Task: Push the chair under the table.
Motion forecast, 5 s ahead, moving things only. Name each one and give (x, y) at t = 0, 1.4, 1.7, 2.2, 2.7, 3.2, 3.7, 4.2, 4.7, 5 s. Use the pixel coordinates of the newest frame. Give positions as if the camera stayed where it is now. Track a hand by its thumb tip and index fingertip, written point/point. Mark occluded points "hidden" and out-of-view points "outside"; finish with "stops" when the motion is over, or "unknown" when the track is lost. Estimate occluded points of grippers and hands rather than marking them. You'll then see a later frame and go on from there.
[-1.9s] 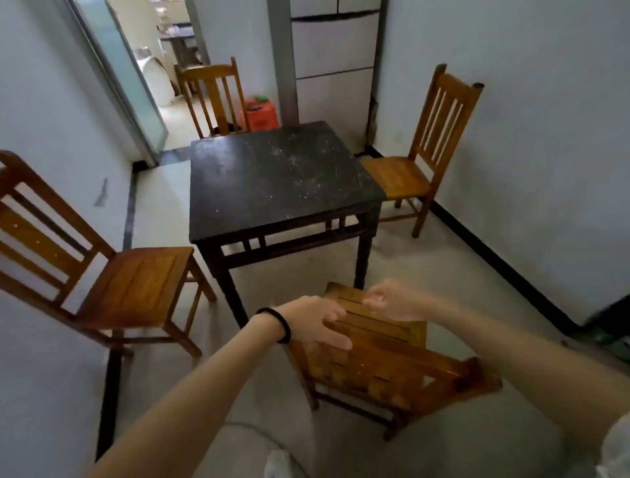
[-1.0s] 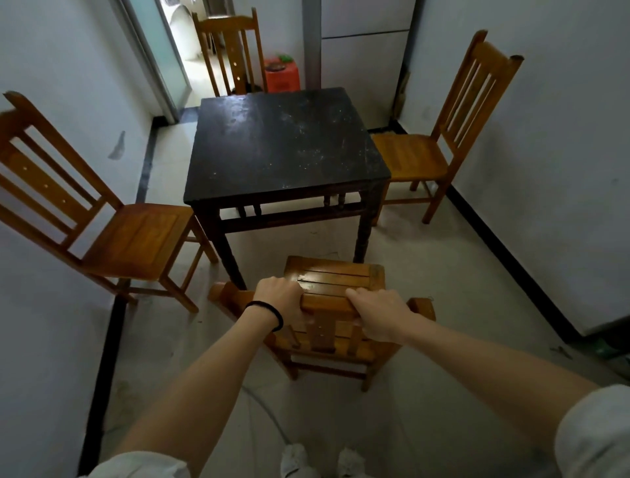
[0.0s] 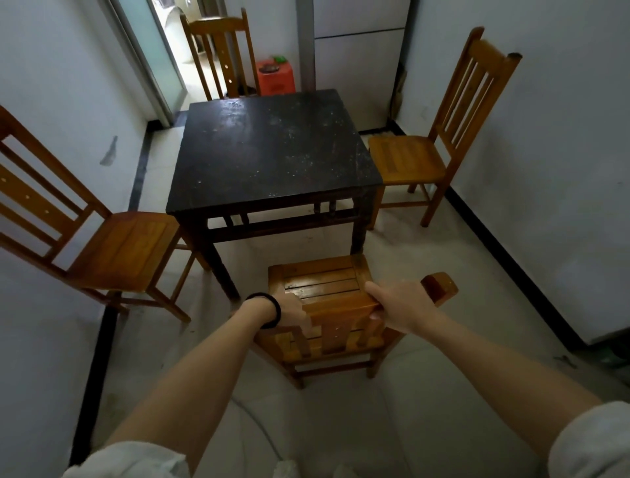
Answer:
wooden slat-back chair: (330, 317) (301, 269) (272, 265) (278, 252) (283, 225) (275, 215) (273, 205) (276, 201) (268, 203) (268, 203)
left hand: (312, 326)/(300, 321) (285, 254)/(276, 240) (235, 246)/(229, 231) (250, 229)/(242, 218) (263, 195)/(254, 183) (246, 185)/(237, 173) (245, 172)/(237, 160) (253, 171)/(242, 153) (328, 138)/(320, 122) (407, 109)/(398, 104)
right hand: (366, 309)/(369, 297) (336, 259)/(340, 242) (288, 250)/(291, 237) (303, 227)/(305, 213) (308, 191)/(312, 176) (290, 182)/(293, 169) (287, 168)/(289, 155) (293, 166)/(292, 147) (369, 137)/(364, 133) (450, 119)/(444, 119)

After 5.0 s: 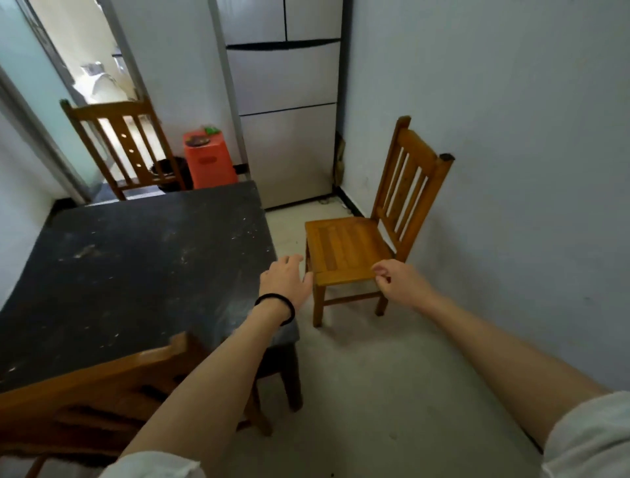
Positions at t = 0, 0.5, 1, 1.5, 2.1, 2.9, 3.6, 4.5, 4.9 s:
wooden chair with black-capped post: (374, 232) (374, 232) (374, 232) (374, 228) (355, 247) (327, 274) (314, 265) (308, 262) (304, 267)
left hand: (311, 270)/(301, 255) (388, 175)/(378, 171) (428, 147)/(413, 147) (433, 158)/(411, 153) (415, 184)/(396, 179) (381, 196)/(366, 194) (354, 184)/(343, 185) (342, 182)/(331, 189) (338, 189)/(328, 197)
right hand: (375, 276)/(368, 269) (443, 171)/(434, 172) (440, 132)/(432, 126) (416, 148)/(410, 146) (413, 173)/(406, 165) (371, 186)/(359, 182) (348, 183)/(334, 178) (332, 180)/(320, 176) (332, 185)/(320, 179)

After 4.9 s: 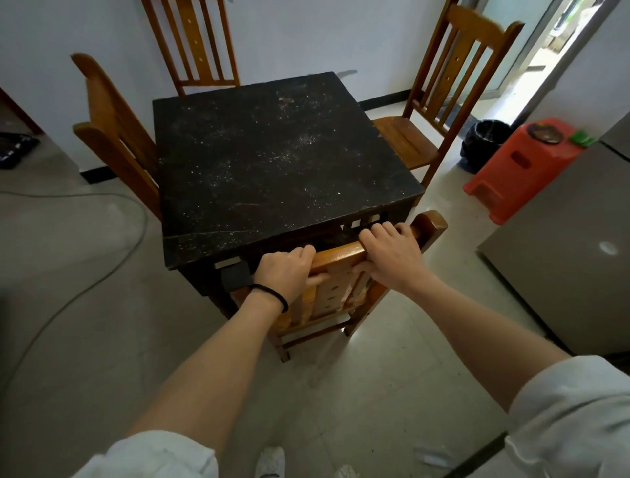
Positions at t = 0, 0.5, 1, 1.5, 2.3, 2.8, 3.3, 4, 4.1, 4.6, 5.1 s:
wooden chair with black-capped post: (330, 293) (335, 279) (331, 271) (323, 278) (381, 231) stops
wooden slat-back chair: (428, 118) (428, 118) (428, 118) (428, 118) (428, 118) (428, 118) (428, 118) (428, 118) (428, 118) (421, 123) (415, 126)
left hand: (330, 269)/(309, 254) (341, 249)/(319, 237) (337, 244)/(315, 231) (321, 250)/(303, 240) (443, 160)/(433, 153) (509, 134)/(499, 138) (508, 70)/(498, 73) (478, 10)/(468, 18) (484, 10)/(466, 17) (484, 26)/(468, 34) (478, 31)/(475, 38)
right hand: (354, 264)/(359, 241) (363, 242)/(363, 219) (357, 236)/(361, 212) (342, 247)/(350, 223) (486, 171)/(479, 169) (570, 147)/(557, 152) (556, 73)/(545, 77) (498, 22)/(490, 18) (489, 20)/(480, 11) (466, 27)/(458, 25) (469, 28)/(459, 24)

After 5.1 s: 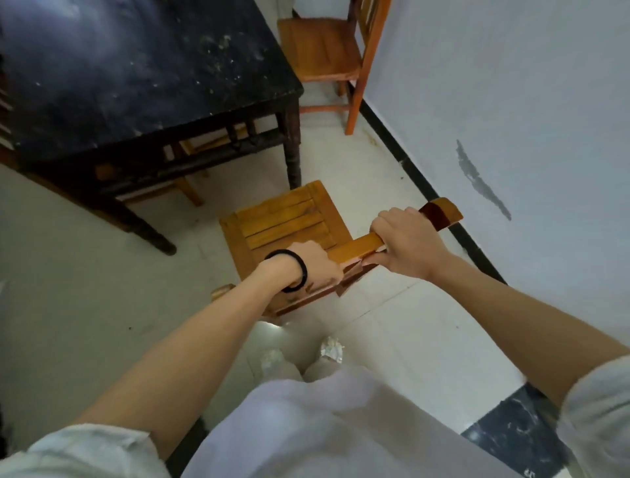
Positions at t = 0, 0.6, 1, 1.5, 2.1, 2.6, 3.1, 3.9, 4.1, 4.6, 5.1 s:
wooden slat-back chair: (300, 261) (258, 263) (245, 246) (239, 228) (234, 201) (231, 197) (215, 213) stops
wooden slat-back chair: (340, 49) (340, 49) (340, 49) (340, 49) (340, 49) (340, 49) (340, 49) (340, 49) (340, 49) (340, 49) (343, 29)
left hand: (343, 273)/(325, 269) (240, 293)/(231, 271) (211, 246)/(192, 232) (191, 217)/(163, 198) (179, 161)/(153, 141) (177, 158)/(152, 135) (301, 201)/(298, 171) (388, 45)/(378, 45) (382, 15)/(374, 16) outside outside
right hand: (355, 254)/(378, 237) (269, 276)/(286, 252) (240, 234)/(253, 211) (219, 204)/(236, 180) (204, 149)/(217, 125) (204, 145)/(214, 118) (343, 194)/(336, 183) (437, 50)/(430, 48) (425, 18)/(418, 17) outside outside

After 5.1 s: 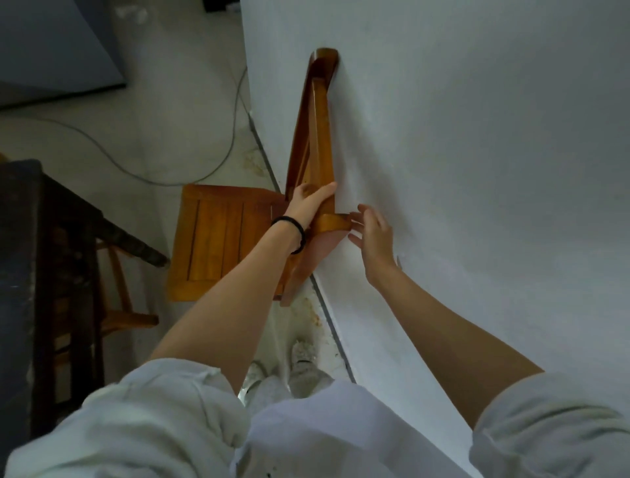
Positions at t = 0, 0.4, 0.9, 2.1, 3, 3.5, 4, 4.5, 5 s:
wooden slat-back chair: (274, 232) (273, 231) (278, 234) (220, 292) (210, 301) (199, 301) (189, 301) (186, 307) (190, 324)
left hand: (338, 183)/(310, 185) (337, 197)/(311, 199) (332, 208)/(308, 210) (254, 266)/(233, 266) (231, 308)/(228, 291) (200, 309)/(201, 297) (185, 306)/(189, 291) (185, 314)/(189, 295) (112, 382)/(89, 364)
right hand: (367, 210)/(356, 205) (344, 146)/(336, 155) (305, 161)/(322, 147) (196, 228)/(211, 199) (184, 253)/(194, 232) (154, 258)/(169, 225) (142, 254)/(164, 222) (138, 252)/(162, 226) (89, 366)/(85, 308)

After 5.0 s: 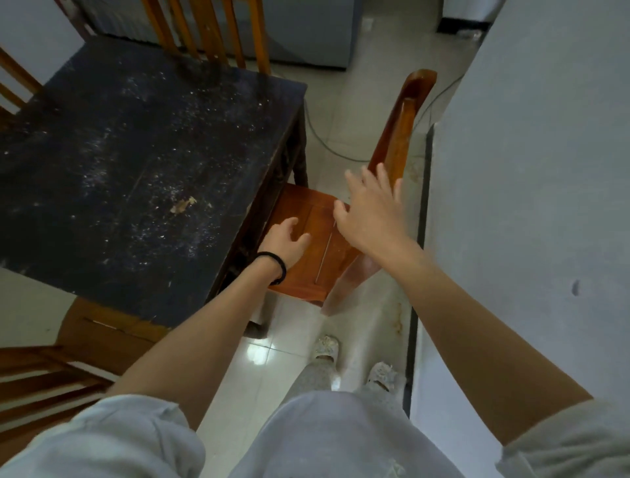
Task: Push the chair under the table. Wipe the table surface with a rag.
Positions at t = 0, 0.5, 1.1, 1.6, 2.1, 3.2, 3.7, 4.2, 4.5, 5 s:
left hand: (310, 231)/(296, 215) (171, 415)/(157, 396) outside outside outside outside outside outside outside outside
right hand: (337, 195)/(350, 160) (221, 384)/(219, 374) outside outside outside outside outside outside outside outside

